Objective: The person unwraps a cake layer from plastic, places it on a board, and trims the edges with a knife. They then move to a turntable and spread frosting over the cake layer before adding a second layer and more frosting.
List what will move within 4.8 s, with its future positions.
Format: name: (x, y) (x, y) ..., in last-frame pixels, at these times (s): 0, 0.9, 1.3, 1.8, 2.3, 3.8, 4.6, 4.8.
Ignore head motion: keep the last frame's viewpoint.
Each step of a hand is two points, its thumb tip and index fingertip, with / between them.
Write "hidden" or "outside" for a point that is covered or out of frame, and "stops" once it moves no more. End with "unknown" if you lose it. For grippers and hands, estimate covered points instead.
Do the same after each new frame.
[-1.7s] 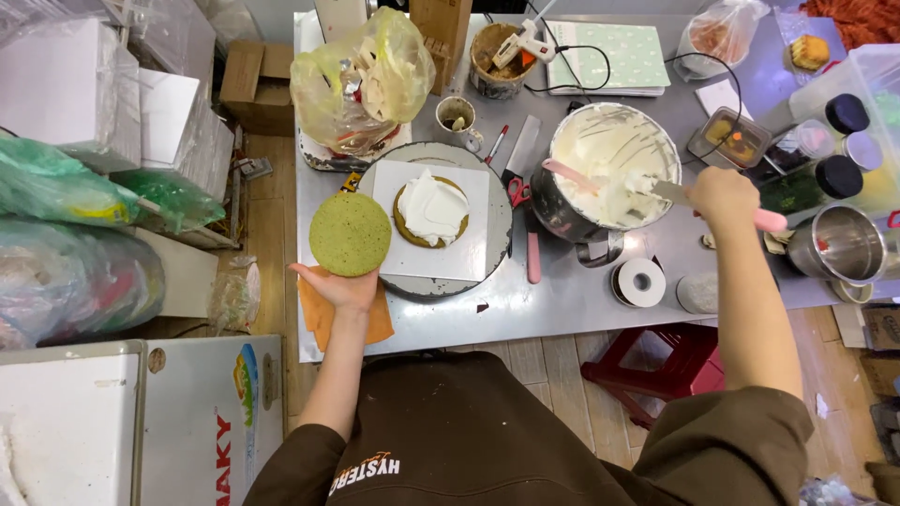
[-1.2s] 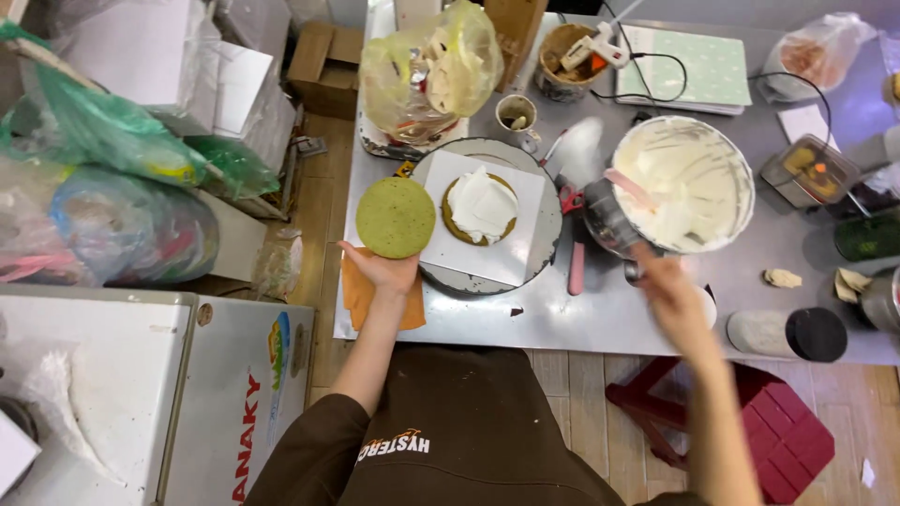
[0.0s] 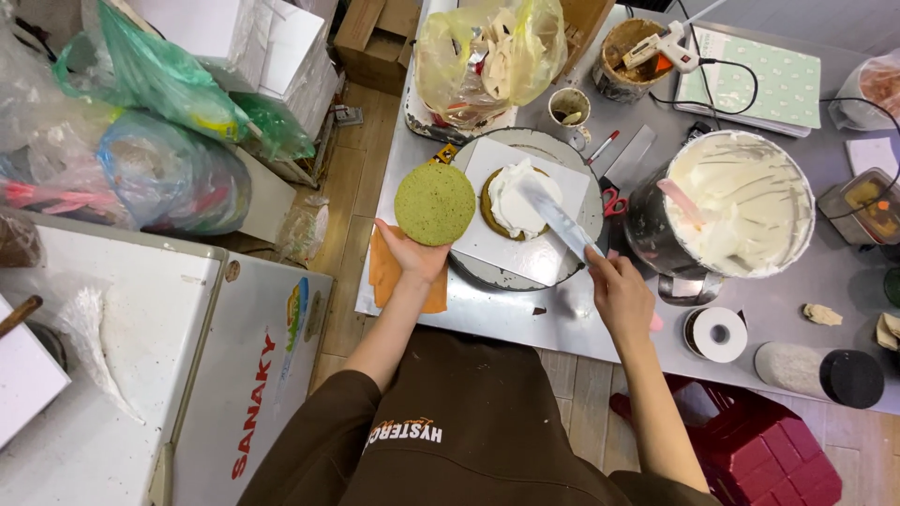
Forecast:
pink-handled icing spatula: (579, 242) (558, 246) (585, 239) (664, 264) (594, 305) (715, 278) (741, 379) (762, 349)
round green sponge layer: (435, 204) (436, 206) (438, 205) (430, 204) (521, 188) (519, 203) (528, 197) (528, 197)
left hand: (373, 221)/(419, 198) (374, 220)/(421, 198) (374, 219)/(421, 195) (380, 206)/(416, 189) (535, 203)/(530, 180) (542, 235)/(558, 191) (482, 193)/(480, 169) (482, 193)/(477, 168)
right hand: (587, 274)/(583, 255) (577, 269)/(576, 252) (588, 278)/(589, 259) (667, 298)/(677, 279) (601, 343)/(611, 324) (686, 314)/(711, 294) (733, 426)/(753, 402) (749, 389)/(758, 372)

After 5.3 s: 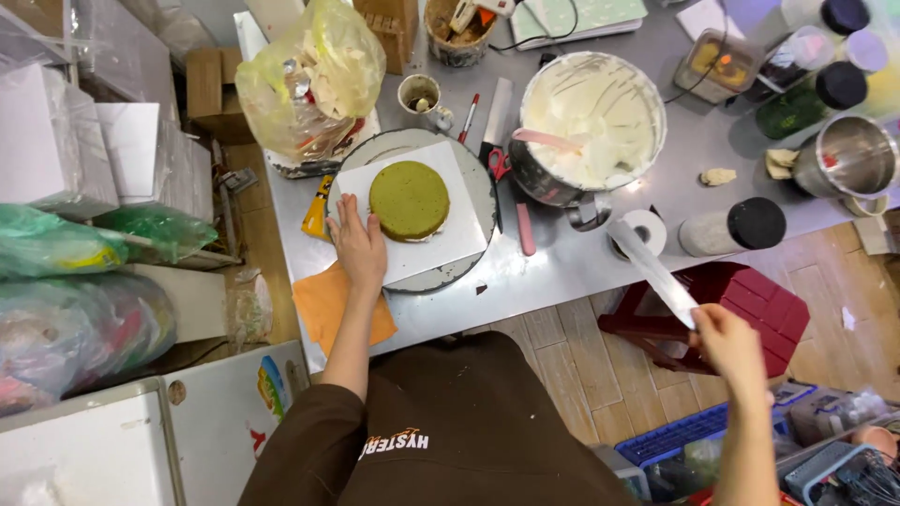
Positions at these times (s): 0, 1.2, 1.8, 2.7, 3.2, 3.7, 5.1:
pink-handled icing spatula: (671, 292) (541, 215) (482, 231) (496, 231) (683, 134) (674, 88) (456, 243)
left hand: (373, 216)/(351, 197) (368, 220)/(343, 204) (375, 233)/(337, 218) (378, 228)/(346, 207) (374, 228)/(343, 207) (374, 228)/(342, 207) (370, 232)/(336, 212)
right hand: (696, 306)/(690, 313) (599, 257)/(571, 223) (522, 247)/(506, 229) (530, 249)/(519, 234) (711, 166)/(698, 147) (677, 95)/(672, 90) (491, 267)/(477, 246)

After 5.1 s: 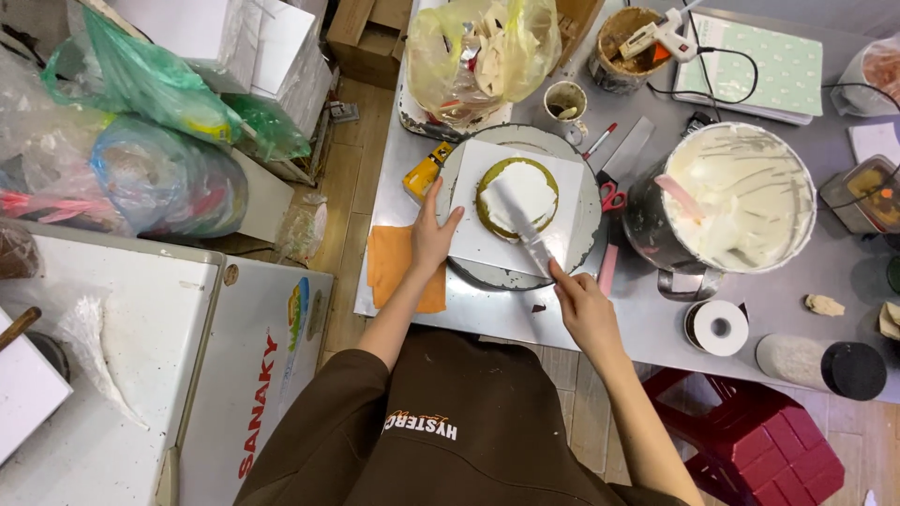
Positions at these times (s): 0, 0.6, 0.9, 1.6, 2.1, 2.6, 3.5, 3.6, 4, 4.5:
pink-handled icing spatula: (539, 253) (577, 220) (577, 243) (560, 245) (583, 232) (574, 232) (553, 246) (550, 256) (734, 276) (855, 329)
right hand: (562, 290)/(557, 265) (595, 254)/(584, 230) (594, 284)/(591, 259) (586, 272)/(576, 252) (594, 271)/(594, 249) (588, 262)/(587, 243) (581, 275)/(577, 256) (593, 289)/(591, 270) (712, 318)/(726, 298) (869, 396)/(879, 370)

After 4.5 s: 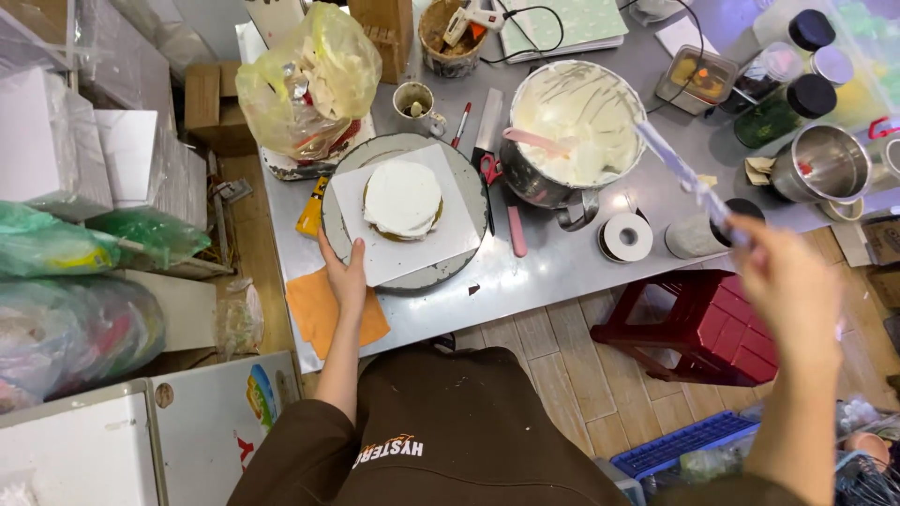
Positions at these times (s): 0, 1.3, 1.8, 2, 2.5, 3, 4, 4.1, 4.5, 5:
pink-handled icing spatula: (710, 201) (635, 98) (414, 240) (381, 243) (331, 204) (361, 239) (362, 226) (364, 231) (357, 214) (661, 93)
round green sponge layer: (402, 198) (408, 220) (407, 211) (405, 211) (397, 216) (387, 221) (392, 229) (392, 227) (401, 227) (404, 219)
square white cake board: (404, 214) (411, 235) (415, 221) (413, 224) (397, 227) (395, 230) (392, 233) (390, 231) (401, 231) (401, 228)
round grey cake turntable: (405, 214) (411, 235) (411, 223) (410, 225) (397, 227) (395, 230) (393, 235) (392, 233) (402, 234) (401, 230)
left hand: (359, 240)/(320, 227) (360, 255)/(325, 239) (367, 277)/(360, 271) (372, 281)/(371, 277) (376, 292)/(371, 279) (362, 287)/(355, 274) (367, 291)/(362, 282) (365, 290)/(360, 282) (366, 289)/(359, 280) (368, 287)/(366, 284)
right hand: (742, 251)/(740, 227) (658, 106)/(651, 108) (451, 244)/(412, 237) (401, 245)/(406, 245) (349, 216)/(356, 212) (368, 233)/(376, 233) (372, 229)/(380, 231) (368, 231)/(375, 232) (372, 215)/(359, 215) (656, 83)/(662, 78)

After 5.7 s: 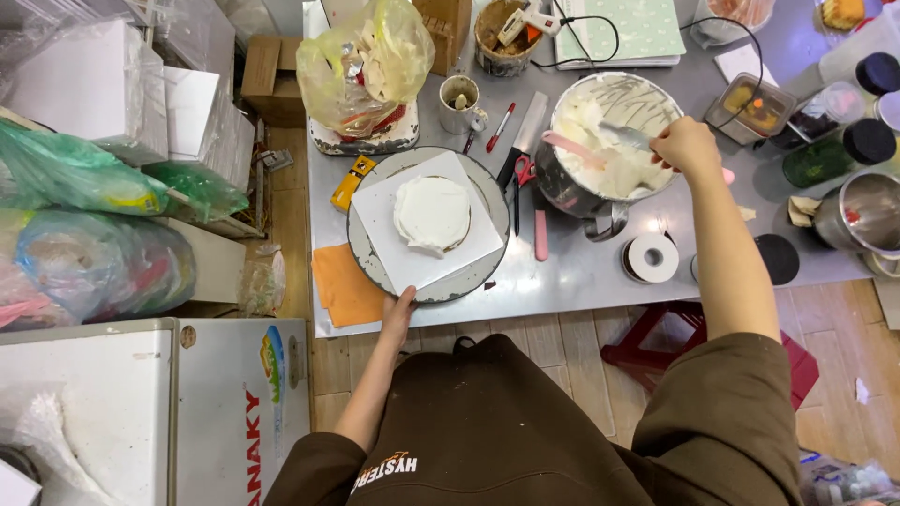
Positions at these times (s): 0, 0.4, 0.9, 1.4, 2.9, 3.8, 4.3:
pink-handled icing spatula: (654, 145) (645, 156) (424, 227) (375, 204) (362, 215) (369, 206) (388, 223)
round green sponge layer: (432, 214) (425, 220) (430, 217) (426, 224) (413, 227) (421, 223) (418, 215)
square white cake board: (427, 224) (420, 230) (421, 225) (419, 229) (408, 231) (419, 231) (415, 228)
round grey cake turntable: (427, 225) (420, 233) (422, 227) (417, 230) (408, 231) (419, 231) (415, 228)
left hand: (410, 288)/(408, 278) (394, 292)/(392, 290) (397, 284)/(402, 280) (395, 283)/(395, 274) (405, 296)/(407, 286) (372, 274)/(371, 266) (405, 289)/(393, 274)
right hand: (657, 146)/(658, 158) (659, 166)/(659, 157) (435, 238)/(427, 231) (389, 221)/(397, 224) (371, 225)/(374, 224) (378, 220)/(384, 225) (386, 226)/(391, 229)

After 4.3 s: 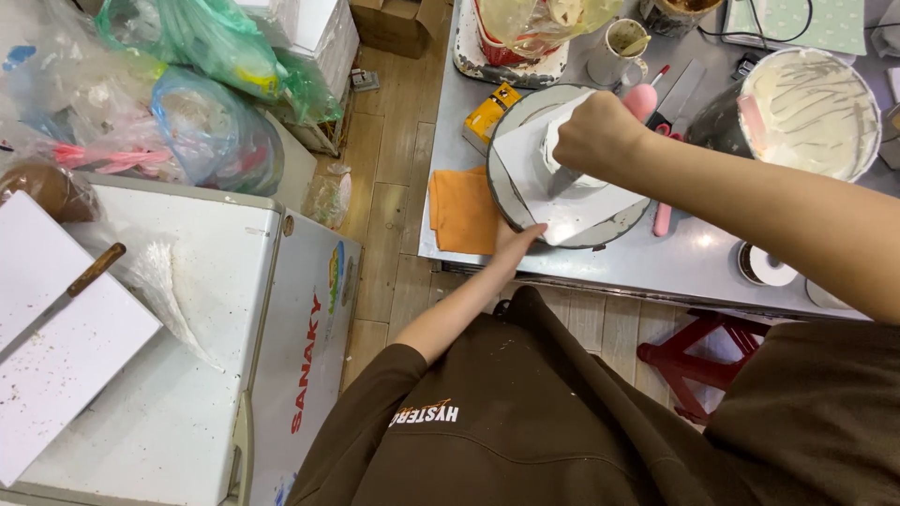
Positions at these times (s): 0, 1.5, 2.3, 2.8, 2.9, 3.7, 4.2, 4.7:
pink-handled icing spatula: (596, 145) (601, 146) (587, 149) (592, 139) (579, 116) (593, 138) (625, 158) (622, 181)
left hand: (543, 226)/(526, 210) (556, 238)/(541, 222) (551, 243)/(534, 224) (494, 195)/(501, 192) (486, 197)/(507, 197) (485, 192)/(491, 188) (445, 184)/(484, 182) (441, 174)/(483, 176)
right hand: (593, 147)/(598, 152) (606, 153)/(613, 157) (586, 162)/(594, 165) (593, 148)/(601, 154) (583, 140)/(591, 143) (604, 146)/(610, 153) (632, 166)/(640, 175) (629, 187)/(635, 194)

